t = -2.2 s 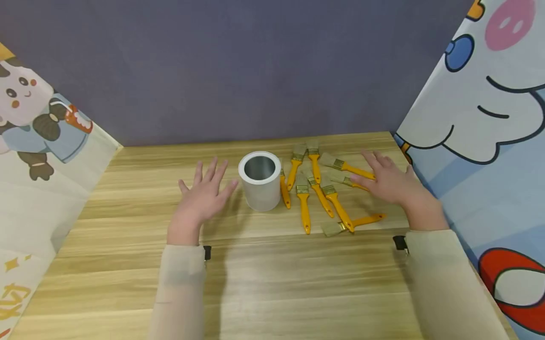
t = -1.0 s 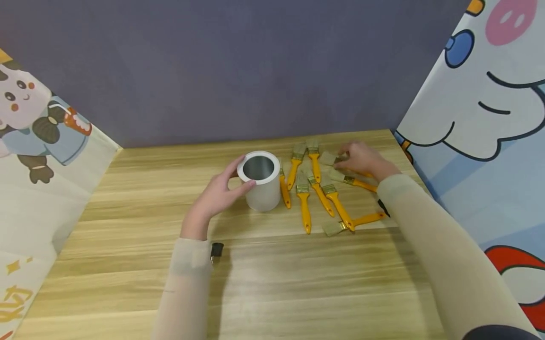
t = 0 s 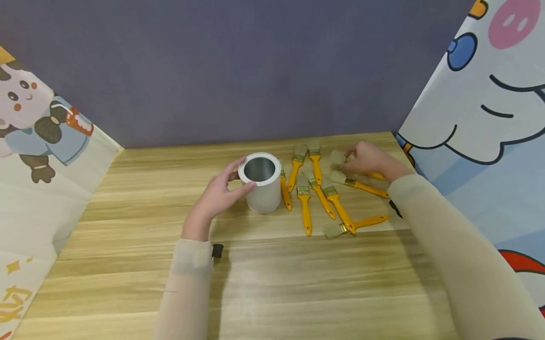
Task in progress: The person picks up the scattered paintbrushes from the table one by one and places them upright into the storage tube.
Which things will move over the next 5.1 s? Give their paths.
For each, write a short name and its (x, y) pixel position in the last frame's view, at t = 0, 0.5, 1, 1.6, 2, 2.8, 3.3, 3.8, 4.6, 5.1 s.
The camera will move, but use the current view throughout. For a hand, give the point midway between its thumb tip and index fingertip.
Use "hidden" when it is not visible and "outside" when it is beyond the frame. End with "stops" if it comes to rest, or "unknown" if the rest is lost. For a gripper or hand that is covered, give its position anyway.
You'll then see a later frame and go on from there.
yellow-handled paintbrush: (356, 166) (356, 157) (343, 142) (320, 129) (301, 124) (257, 157) (254, 171) (254, 170) (259, 173) (259, 173)
right hand: (346, 162) (349, 151) (340, 135) (322, 121) (304, 116) (255, 148) (250, 169) (249, 167) (301, 138) (330, 156)

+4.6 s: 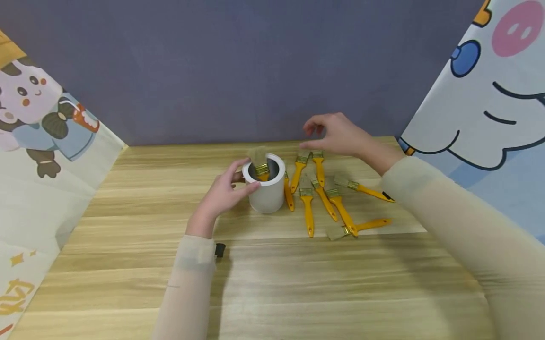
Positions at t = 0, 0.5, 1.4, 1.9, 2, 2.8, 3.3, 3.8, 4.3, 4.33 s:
yellow-handled paintbrush: (341, 209) (341, 209) (340, 209) (356, 207) (360, 207) (360, 201) (341, 165) (315, 138) (277, 119) (274, 119)
right hand: (304, 140) (333, 158) (330, 190) (347, 201) (349, 202) (342, 194) (331, 156) (309, 131) (276, 113) (274, 114)

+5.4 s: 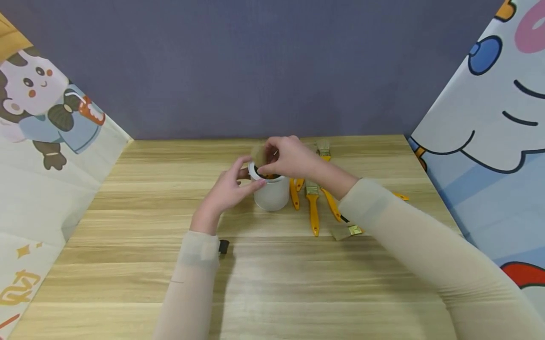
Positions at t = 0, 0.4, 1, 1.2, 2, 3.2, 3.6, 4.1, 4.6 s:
yellow-handled paintbrush: (313, 207) (313, 207) (313, 207) (313, 207) (313, 207) (327, 207) (328, 206) (326, 207) (329, 203)
right hand: (262, 165) (260, 170) (266, 162) (279, 149) (312, 166) (315, 189) (316, 192) (316, 189) (318, 178)

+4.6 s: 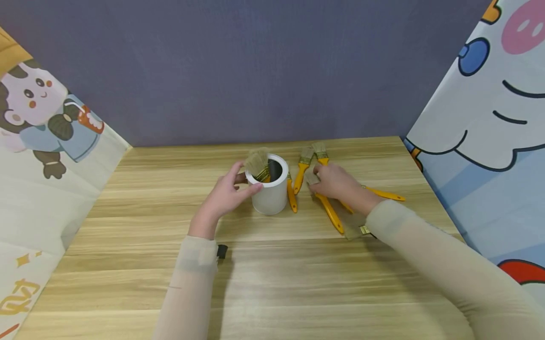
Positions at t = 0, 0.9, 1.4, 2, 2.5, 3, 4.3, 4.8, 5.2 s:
yellow-handled paintbrush: (326, 205) (321, 162) (299, 140) (270, 139) (273, 160) (273, 168) stops
right hand: (314, 180) (313, 141) (295, 114) (267, 117) (272, 139) (275, 150) (271, 137) (313, 168) (343, 199)

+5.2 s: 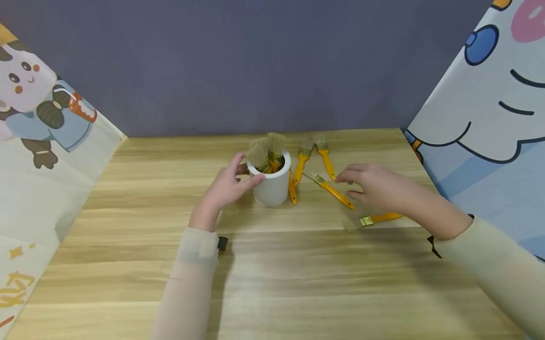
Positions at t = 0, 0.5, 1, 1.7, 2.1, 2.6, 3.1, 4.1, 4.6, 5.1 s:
yellow-handled paintbrush: (374, 219) (370, 222) (365, 224) (361, 208) (343, 188) (322, 168) (299, 140) (273, 154) (273, 164) (274, 164)
right hand: (344, 192) (356, 222) (359, 226) (351, 210) (333, 180) (317, 159) (298, 128) (271, 140) (277, 151) (289, 142)

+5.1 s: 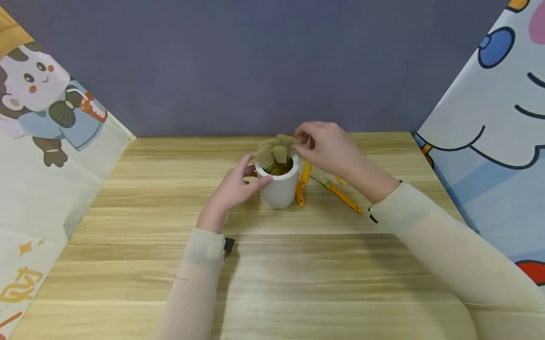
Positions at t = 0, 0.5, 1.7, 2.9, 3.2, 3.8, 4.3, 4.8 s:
yellow-handled paintbrush: (337, 192) (337, 192) (337, 194) (346, 181) (340, 170) (316, 138) (296, 133) (282, 139)
right hand: (297, 144) (321, 163) (324, 183) (330, 173) (331, 154) (317, 123) (289, 109) (279, 112)

